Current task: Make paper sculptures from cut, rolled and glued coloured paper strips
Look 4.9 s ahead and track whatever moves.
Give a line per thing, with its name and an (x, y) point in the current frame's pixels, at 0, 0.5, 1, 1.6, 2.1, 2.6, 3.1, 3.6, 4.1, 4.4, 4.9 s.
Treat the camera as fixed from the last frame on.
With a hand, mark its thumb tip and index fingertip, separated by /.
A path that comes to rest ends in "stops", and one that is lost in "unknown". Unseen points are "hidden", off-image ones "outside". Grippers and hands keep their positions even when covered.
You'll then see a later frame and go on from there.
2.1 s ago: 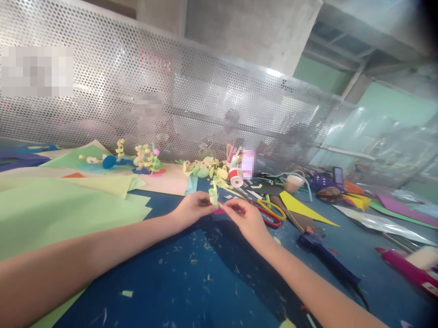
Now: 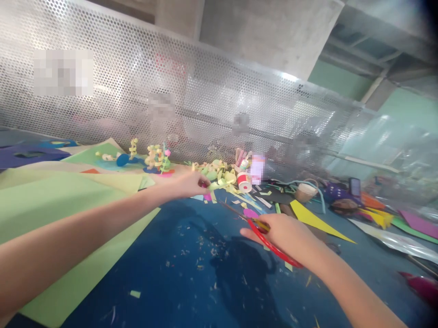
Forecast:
green paper sculpture on magenta base: (211, 190) (213, 198) (212, 204) (211, 211) (210, 212) (212, 208) (212, 208) (213, 206) (214, 189) (221, 195) (226, 202)
scissors with red and yellow handles: (257, 227) (253, 229) (251, 234) (252, 236) (250, 238) (251, 236) (251, 235) (253, 235) (281, 219) (288, 229) (288, 229)
short light green paper offcut: hidden hidden hidden hidden hidden hidden hidden hidden hidden (227, 211) (234, 217)
left hand: (208, 193)/(209, 193) (208, 201)/(209, 204) (206, 205)/(208, 206) (204, 208)/(208, 208) (206, 218)/(207, 217) (207, 214)/(208, 215) (208, 215)/(207, 215) (209, 214)/(208, 212) (217, 204)/(215, 200) (228, 209)/(227, 206) (235, 216)/(230, 214)
right hand: (245, 229)/(258, 234) (240, 236)/(256, 240) (242, 243)/(261, 246) (243, 246)/(263, 249) (242, 253)/(261, 251) (242, 251)/(261, 248) (243, 247)/(258, 246) (247, 247)/(259, 245) (279, 223)/(291, 230) (256, 209)/(256, 207) (237, 218)/(238, 222)

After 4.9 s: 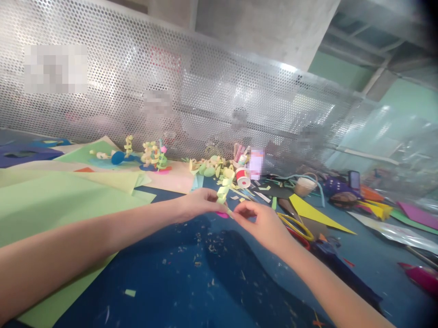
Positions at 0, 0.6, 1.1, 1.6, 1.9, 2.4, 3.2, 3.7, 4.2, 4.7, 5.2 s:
green paper sculpture on magenta base: (222, 198) (222, 194) (214, 197) (216, 206) (215, 201) (211, 203) (221, 203) (216, 204) (217, 203) (216, 205) (219, 211)
small yellow-green paper roll: hidden hidden hidden (242, 191) (233, 185) (227, 188) (227, 193) (237, 182) (229, 188) (226, 192) (227, 193)
short light green paper offcut: (230, 212) (247, 220) (261, 227) stops
left hand: (231, 211)/(226, 210) (232, 205)/(231, 204) (224, 209)/(222, 207) (223, 214)/(218, 213) (222, 205)/(221, 209) (215, 206)/(227, 201) (224, 213)/(219, 196) (220, 202)/(219, 203) (221, 204)/(218, 202) (221, 208)/(221, 192) (222, 197)/(225, 196)
right hand: (233, 213)/(234, 218) (237, 215)/(235, 218) (250, 213)/(260, 228) (241, 199)/(239, 198) (235, 187)/(235, 185) (229, 190)/(227, 184) (227, 193)/(232, 189) (238, 184)/(238, 180) (230, 191)/(229, 186) (226, 195)/(225, 189) (229, 196)/(230, 191)

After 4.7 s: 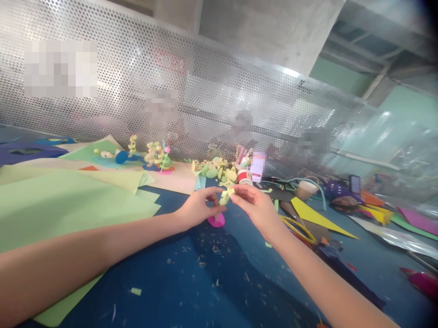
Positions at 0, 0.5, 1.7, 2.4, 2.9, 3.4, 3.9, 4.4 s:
green paper sculpture on magenta base: (221, 206) (224, 211) (222, 210) (221, 210) (224, 197) stops
dark blue glue gun: (332, 260) (332, 260) (332, 260) (332, 260) (322, 250) (311, 239) (298, 226) (296, 223)
small yellow-green paper roll: (231, 192) (232, 193) (232, 193) (243, 229) (247, 229) (245, 232) (243, 227) (242, 222)
left hand: (227, 209)/(226, 193) (228, 198)/(230, 196) (227, 195)/(226, 195) (227, 194)/(226, 191) (252, 230)/(267, 224) (248, 234)/(255, 231) (246, 224)/(247, 225) (246, 221)/(245, 219)
right hand: (232, 196)/(230, 189) (235, 197)/(236, 192) (235, 195)/(235, 191) (254, 233)/(247, 223) unknown

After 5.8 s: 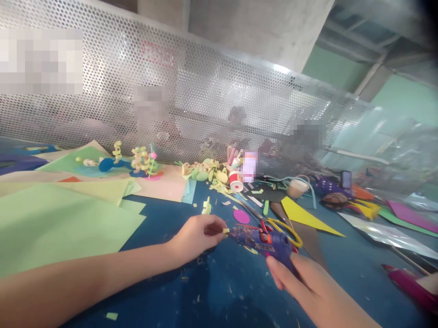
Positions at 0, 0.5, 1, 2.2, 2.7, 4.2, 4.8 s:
green paper sculpture on magenta base: (207, 209) (207, 209) (207, 209) (203, 221) (203, 221) (207, 219) (211, 217)
dark blue glue gun: (271, 243) (322, 248) (321, 268) stops
small yellow-green paper roll: (226, 231) (227, 232) (213, 238) (213, 203) (214, 201) (211, 202) (216, 201)
left hand: (225, 236)/(226, 232) (225, 237)/(229, 233) (212, 246)/(214, 239) (203, 206)/(205, 205) (206, 205)/(206, 204) (206, 207)/(207, 198) (211, 228)/(208, 214)
right hand: (275, 276)/(279, 288) (313, 258)/(312, 251) (312, 262)/(318, 254) (212, 208)/(211, 203) (212, 207)/(215, 202) (215, 208)/(215, 202) (225, 206)/(230, 206)

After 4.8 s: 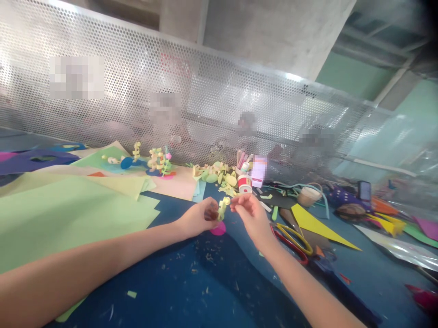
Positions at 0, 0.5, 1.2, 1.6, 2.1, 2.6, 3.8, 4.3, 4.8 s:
green paper sculpture on magenta base: (221, 215) (215, 207) (218, 204) (217, 205) (218, 209) (211, 203) (152, 156) (134, 160) (137, 159)
small yellow-green paper roll: (227, 200) (216, 189) (215, 187) (216, 189) (220, 193) (216, 186) hidden hidden hidden
left hand: (221, 224)/(219, 211) (215, 215)/(216, 202) (215, 210)/(215, 202) (215, 208)/(215, 207) (215, 211)/(215, 209) (211, 204)/(210, 205) (151, 155)/(150, 154) (133, 161)/(131, 159) (139, 166)/(138, 169)
right hand: (236, 205)/(240, 204) (228, 214)/(230, 213) (225, 215)/(226, 216) (223, 217)/(224, 217) (221, 218)/(223, 219) (222, 215)/(221, 217) (220, 217)/(219, 220) (216, 218)/(216, 221) (215, 219)/(215, 222)

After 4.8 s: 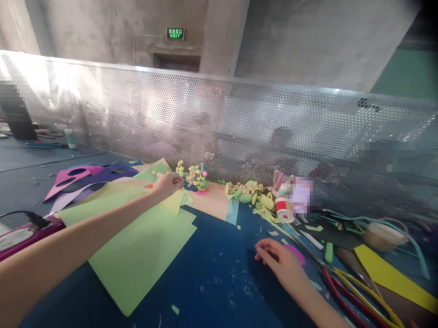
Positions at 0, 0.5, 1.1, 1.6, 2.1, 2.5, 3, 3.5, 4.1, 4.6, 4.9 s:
large light green paper sheet: (131, 237) (131, 237) (131, 237) (131, 237) (158, 228) (186, 250) (212, 255) (221, 243) (228, 239) (225, 241) (224, 237)
magenta paper disc: (295, 255) (295, 255) (295, 255) (294, 248) (260, 249) (276, 246) (281, 252) hidden hidden hidden hidden
left hand: (186, 183)/(184, 185) (185, 241)/(203, 227) (187, 236)/(194, 229) (186, 235)/(202, 220) (208, 201)/(207, 197) (241, 219)/(238, 222) (254, 221)/(256, 226) (230, 200)/(233, 198) (212, 283)/(228, 251) (208, 273)/(218, 245) (207, 271)/(217, 248)
right hand: (257, 247)/(256, 249) (258, 249)/(257, 250) (266, 249)/(262, 246) (304, 253)/(295, 252) (265, 256)/(265, 259) (279, 249)/(276, 250) (279, 250)/(287, 262) (270, 248)/(267, 245) (271, 246)/(261, 241) (268, 249)/(260, 240) (271, 245)/(263, 238)

